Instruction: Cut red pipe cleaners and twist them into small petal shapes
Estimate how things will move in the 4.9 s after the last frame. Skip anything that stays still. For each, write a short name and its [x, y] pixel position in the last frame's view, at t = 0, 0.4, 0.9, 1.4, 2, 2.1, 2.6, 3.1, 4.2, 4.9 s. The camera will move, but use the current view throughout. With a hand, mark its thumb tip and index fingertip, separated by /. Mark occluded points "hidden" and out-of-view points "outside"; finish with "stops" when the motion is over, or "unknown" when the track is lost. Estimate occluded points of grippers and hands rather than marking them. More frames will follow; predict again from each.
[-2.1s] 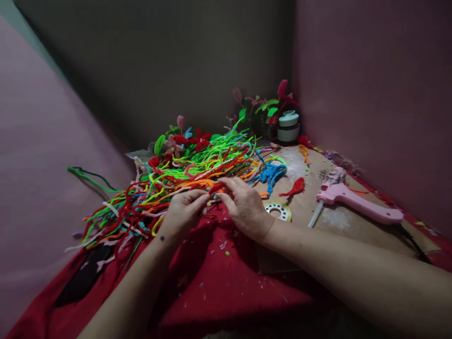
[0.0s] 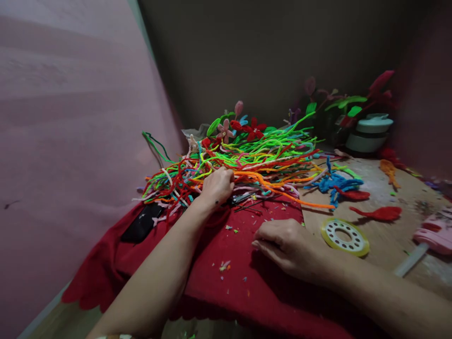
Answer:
long red pipe cleaner: [272, 165] [272, 165] [269, 167] [261, 167] [257, 169] [253, 167] [204, 145] [305, 110] [270, 163] [285, 168]
pale pink pipe cleaner: [254, 168] [254, 168] [261, 166] [260, 170] [262, 178] [262, 173] [246, 210] [261, 215] stops
left hand: [232, 183]/[233, 182] [234, 182]/[235, 182] [245, 177]/[248, 177] [246, 182]/[247, 180] [237, 174]/[246, 171] [235, 165]/[242, 161] [208, 142]/[215, 144] [257, 193]/[265, 174] [233, 161]/[237, 160] [228, 157]/[244, 159]
right hand: [257, 244]/[266, 254] [257, 243]/[265, 254] [261, 227]/[262, 237] [280, 163]/[277, 167] [274, 166]/[270, 168] [273, 161]/[266, 161] [231, 178]/[226, 158] [281, 126]/[281, 132] [315, 156]/[308, 151] [360, 139]/[343, 144]

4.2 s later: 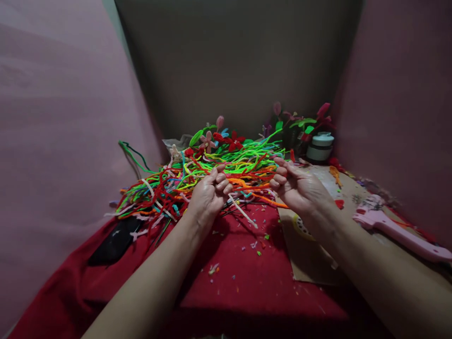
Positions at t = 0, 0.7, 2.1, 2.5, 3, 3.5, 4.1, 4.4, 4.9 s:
long red pipe cleaner: [251, 170] [263, 175] [323, 185] [325, 186] [261, 180] [256, 176] [241, 176] [241, 181] [255, 184]
left hand: [218, 169]/[223, 168] [214, 166]/[229, 167] [240, 176]/[243, 166] [238, 174]/[243, 169] [223, 168]/[223, 165] [234, 173]/[235, 164] [247, 179]/[244, 167] [251, 184]/[245, 180] [258, 186]/[257, 186]
right hand: [284, 163]/[279, 160] [313, 151]/[302, 154] [274, 175]/[268, 179] [271, 177]/[267, 183] [287, 173]/[277, 173] [289, 169]/[284, 169] [262, 187]/[257, 181] [254, 202]/[245, 190] [265, 184]/[262, 182]

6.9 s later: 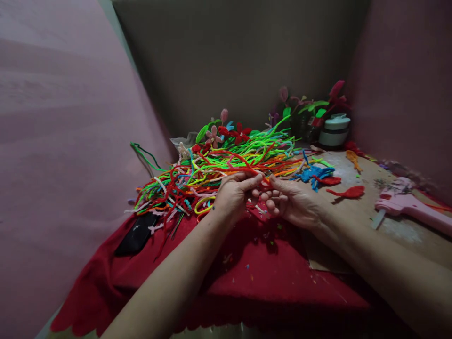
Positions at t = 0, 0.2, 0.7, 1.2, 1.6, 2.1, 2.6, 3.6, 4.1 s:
long red pipe cleaner: [260, 176] [259, 176] [256, 176] [254, 180] [253, 182] [255, 178] [252, 173] [264, 171] [268, 169]
left hand: [266, 178]/[264, 180] [263, 176]/[261, 177] [265, 174]/[257, 184] [259, 171]/[255, 186] [257, 172]/[253, 183] [265, 174]/[251, 188] [258, 172]/[250, 183] [272, 188]/[270, 191] [275, 194]/[265, 202]
right hand: [267, 176]/[263, 187] [265, 177]/[261, 193] [262, 185]/[266, 196] [256, 188]/[266, 201] [257, 192]/[265, 203] [257, 190]/[265, 196] [256, 186]/[260, 193] [263, 179]/[264, 181] [267, 177]/[268, 179]

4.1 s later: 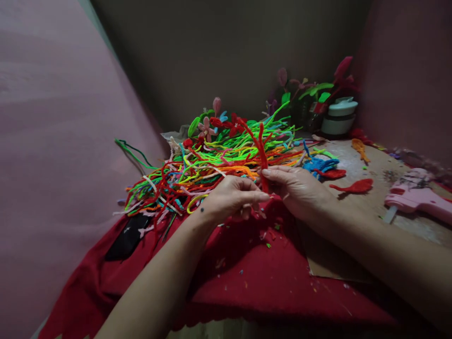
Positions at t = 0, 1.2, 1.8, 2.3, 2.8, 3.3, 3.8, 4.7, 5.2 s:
long red pipe cleaner: [263, 165] [261, 192] [250, 179] [257, 181] [250, 178] [251, 179] [253, 190] stops
left hand: [271, 194]/[260, 202] [254, 196]/[251, 201] [238, 177]/[240, 173] [259, 186]/[251, 195] [253, 178]/[246, 182] [255, 188]/[247, 194] [253, 184]/[248, 190] [255, 181]/[250, 191] [251, 178]/[247, 188]
right hand: [262, 175]/[264, 176] [260, 202]/[267, 209] [259, 183]/[262, 190] [257, 195]/[261, 203] [254, 187]/[258, 200] [259, 180]/[249, 172] [253, 191]/[262, 202] [254, 194]/[259, 202] [249, 200]/[269, 210]

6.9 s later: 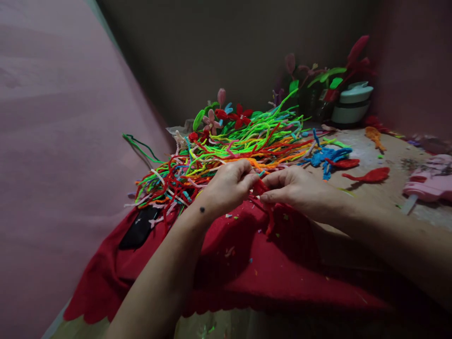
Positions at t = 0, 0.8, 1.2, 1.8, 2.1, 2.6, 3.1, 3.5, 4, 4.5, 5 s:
long red pipe cleaner: [262, 192] [270, 181] [274, 184] [275, 182] [272, 180] [270, 174] [274, 170] [270, 171] [271, 173] [275, 176] [283, 167]
left hand: [256, 176]/[253, 186] [278, 182]/[264, 192] [277, 188]/[264, 192] [283, 184]/[272, 189] [283, 185]/[272, 194] [276, 186]/[271, 189] [277, 178]/[270, 186] [274, 181]/[270, 190] [272, 185]/[273, 186] [278, 183]/[275, 189] [273, 175]/[271, 175]
right hand: [263, 201]/[268, 207] [266, 169]/[276, 179] [266, 168]/[271, 177] [271, 162]/[278, 167] [270, 163]/[275, 166] [268, 170]/[277, 170] [270, 170]/[275, 168] [270, 181]/[272, 175] [272, 184]/[268, 176] [268, 165]/[278, 173] [278, 154]/[287, 159]

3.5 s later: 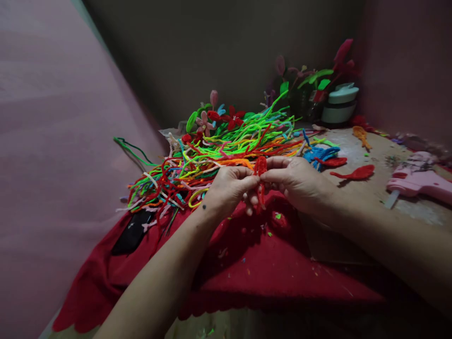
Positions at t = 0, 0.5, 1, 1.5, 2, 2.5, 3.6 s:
long red pipe cleaner: [261, 172] [262, 174] [265, 177] [273, 168] [265, 161] [262, 166] [265, 171]
left hand: [265, 181]/[261, 190] [263, 185]/[263, 186] [268, 183]/[265, 189] [263, 176]/[261, 176] [262, 169]/[251, 167] [267, 176]/[261, 175] [274, 187]/[260, 181]
right hand: [260, 182]/[263, 176] [262, 185]/[259, 176] [259, 166]/[267, 174] [268, 155]/[277, 160] [264, 162]/[268, 162] [263, 166]/[266, 168] [263, 162]/[268, 170]

